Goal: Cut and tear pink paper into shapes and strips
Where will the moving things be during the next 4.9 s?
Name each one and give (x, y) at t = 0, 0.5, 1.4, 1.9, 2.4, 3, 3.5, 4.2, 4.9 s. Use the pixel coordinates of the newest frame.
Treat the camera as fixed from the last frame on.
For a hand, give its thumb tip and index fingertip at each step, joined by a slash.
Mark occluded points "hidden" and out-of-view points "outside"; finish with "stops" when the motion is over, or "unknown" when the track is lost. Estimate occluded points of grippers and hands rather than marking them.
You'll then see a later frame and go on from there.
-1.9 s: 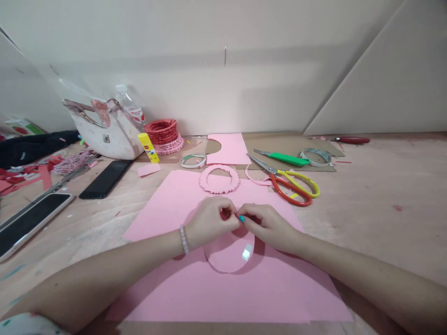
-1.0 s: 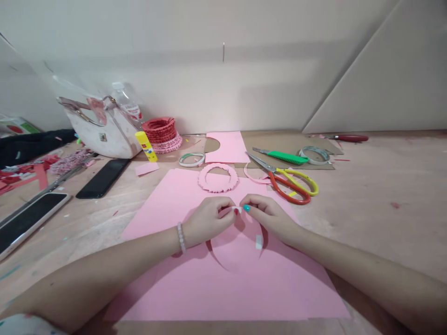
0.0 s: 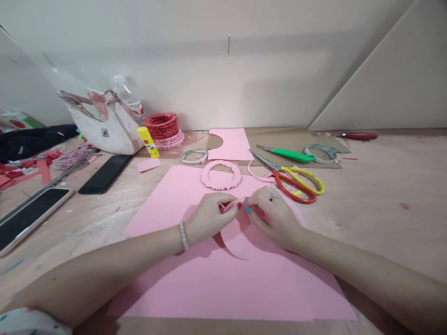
pink paper circle: (243, 233) (245, 240) (245, 240) (246, 239) (246, 239) (244, 229) (243, 222) (242, 197) (244, 192)
white tape backing piece: hidden hidden hidden hidden hidden (259, 195) (324, 200) stops
white tape backing piece: hidden hidden hidden hidden hidden (266, 229) (265, 221) (242, 201) (225, 186)
left hand: (236, 207)/(226, 215) (238, 213)/(230, 222) (237, 214)/(229, 220) (237, 214)/(228, 220) (239, 214)/(230, 221) (235, 203)/(225, 210) (235, 197)/(226, 204) (230, 190)/(225, 196) (225, 198)/(222, 202)
right hand: (251, 207)/(248, 210) (251, 209)/(254, 218) (253, 210)/(251, 215) (256, 211)/(257, 216) (253, 210)/(250, 213) (266, 196)/(265, 197) (336, 201)/(339, 193) (257, 188)/(254, 187) (261, 185)/(260, 185)

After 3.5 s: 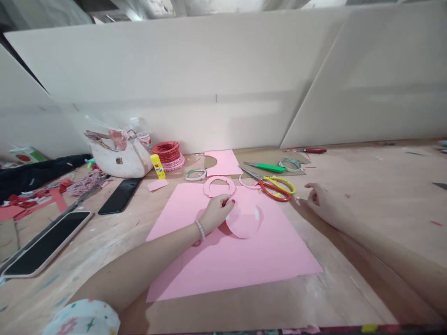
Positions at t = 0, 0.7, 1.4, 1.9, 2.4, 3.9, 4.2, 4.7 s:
pink paper circle: (242, 219) (239, 200) (240, 197) (242, 205) (243, 210) stops
white tape backing piece: (257, 215) (240, 204) (225, 194) (239, 208) hidden hidden hidden hidden
left hand: (234, 201)/(228, 207) (230, 195)/(227, 201) (226, 202)/(224, 206) (235, 215)/(231, 219) (236, 217)/(236, 223) (236, 222)/(236, 226) stops
right hand: (304, 197)/(305, 191) (249, 192)/(247, 192) (251, 190)/(251, 191) (247, 213)/(247, 217) (240, 211)/(251, 217) (248, 216)/(252, 221) stops

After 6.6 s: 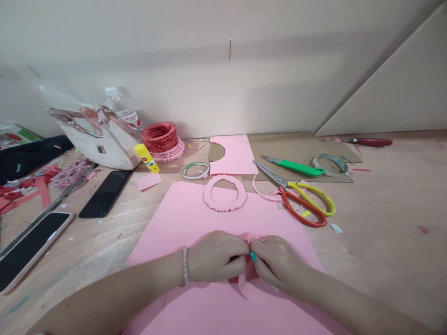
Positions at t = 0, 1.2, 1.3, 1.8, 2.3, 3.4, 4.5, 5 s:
pink paper circle: (251, 263) (251, 264) (251, 264) (251, 264) (252, 265) (254, 263) (244, 250) (245, 240)
white tape backing piece: hidden hidden hidden hidden hidden hidden (265, 251) (295, 200)
white tape backing piece: hidden hidden hidden hidden hidden hidden (261, 273) (259, 257)
left hand: (240, 257)/(235, 265) (240, 256)/(236, 265) (241, 256)/(236, 265) (242, 257)/(236, 266) (241, 257)/(237, 267) (243, 258)/(239, 266) (226, 228)/(220, 232) (224, 223)/(221, 228)
right hand: (261, 253)/(260, 266) (262, 253)/(263, 265) (261, 253)/(263, 266) (263, 255)/(265, 268) (261, 253)/(264, 266) (263, 254)/(265, 266) (274, 251)/(274, 266) (298, 200)/(306, 211)

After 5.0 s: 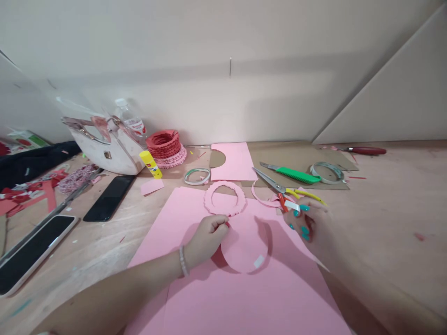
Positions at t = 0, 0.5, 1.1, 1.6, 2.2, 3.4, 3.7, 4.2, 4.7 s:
pink paper circle: (244, 245) (244, 244) (249, 230) (247, 222) (242, 225) (237, 233) stops
white tape backing piece: (292, 206) hidden hidden hidden (334, 208) stops
white tape backing piece: (258, 262) (264, 265) (278, 255) (271, 243) (260, 246) hidden hidden hidden hidden
left hand: (225, 228)/(221, 233) (226, 228)/(223, 234) (229, 223)/(225, 233) (226, 215)/(220, 227) (252, 255)/(255, 263) (239, 256)/(242, 263) stops

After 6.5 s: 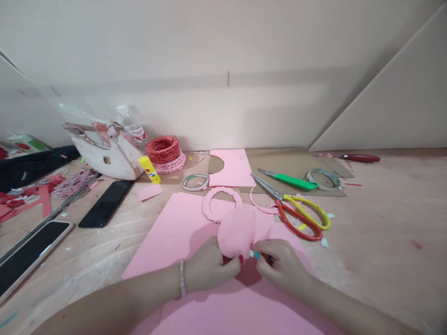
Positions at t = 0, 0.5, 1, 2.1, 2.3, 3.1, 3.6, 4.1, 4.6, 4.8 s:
pink paper circle: (237, 233) (231, 225) (233, 226) (228, 230) (232, 234) (261, 277) (254, 270) (253, 279) (250, 276) (250, 275)
ruffled pink paper ring: (222, 205) (222, 205) (222, 205) (249, 286) (251, 282) stops
white tape backing piece: (253, 253) (278, 212) hidden (387, 232) stops
left hand: (238, 259)/(239, 265) (233, 254)/(237, 255) (234, 255)/(239, 257) (234, 254)/(240, 260) (236, 261)/(242, 266) (236, 253)/(239, 252) (230, 237)/(233, 247) (234, 261)/(234, 250) (230, 260)/(231, 254) (230, 264)/(231, 256)
right hand: (263, 259)/(270, 264) (287, 214)/(295, 224) (302, 197)/(295, 189) (265, 311)/(260, 295) (262, 242)/(256, 239) (267, 239)/(269, 239) (263, 241)/(266, 245) (256, 242)/(255, 247) (261, 247)/(253, 243) (261, 248)/(251, 243)

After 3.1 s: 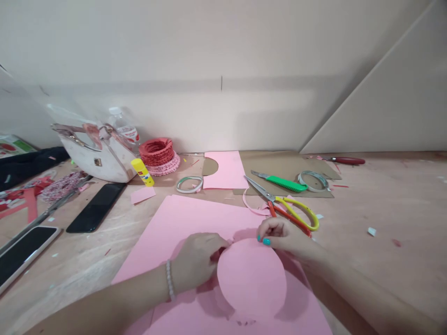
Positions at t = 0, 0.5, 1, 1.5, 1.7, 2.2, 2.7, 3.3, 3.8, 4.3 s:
pink paper circle: (251, 278) (245, 272) (244, 281) (242, 278) stops
left hand: (227, 256)/(231, 254) (222, 239)/(226, 249) (226, 263)/(226, 253) (222, 262)/(223, 256) (222, 266)/(223, 259) (218, 263)/(224, 260) (216, 262)/(222, 260) (218, 279)/(218, 274) (218, 279)/(211, 272) (218, 280)/(215, 270)
right hand: (258, 241)/(260, 241) (255, 243)/(257, 247) (247, 244)/(247, 248) (252, 249)/(245, 245) (253, 249)/(243, 245) (253, 247)/(242, 242) (253, 249)/(242, 243) (251, 249)/(241, 243) (247, 249)/(247, 250) (246, 249)/(250, 251)

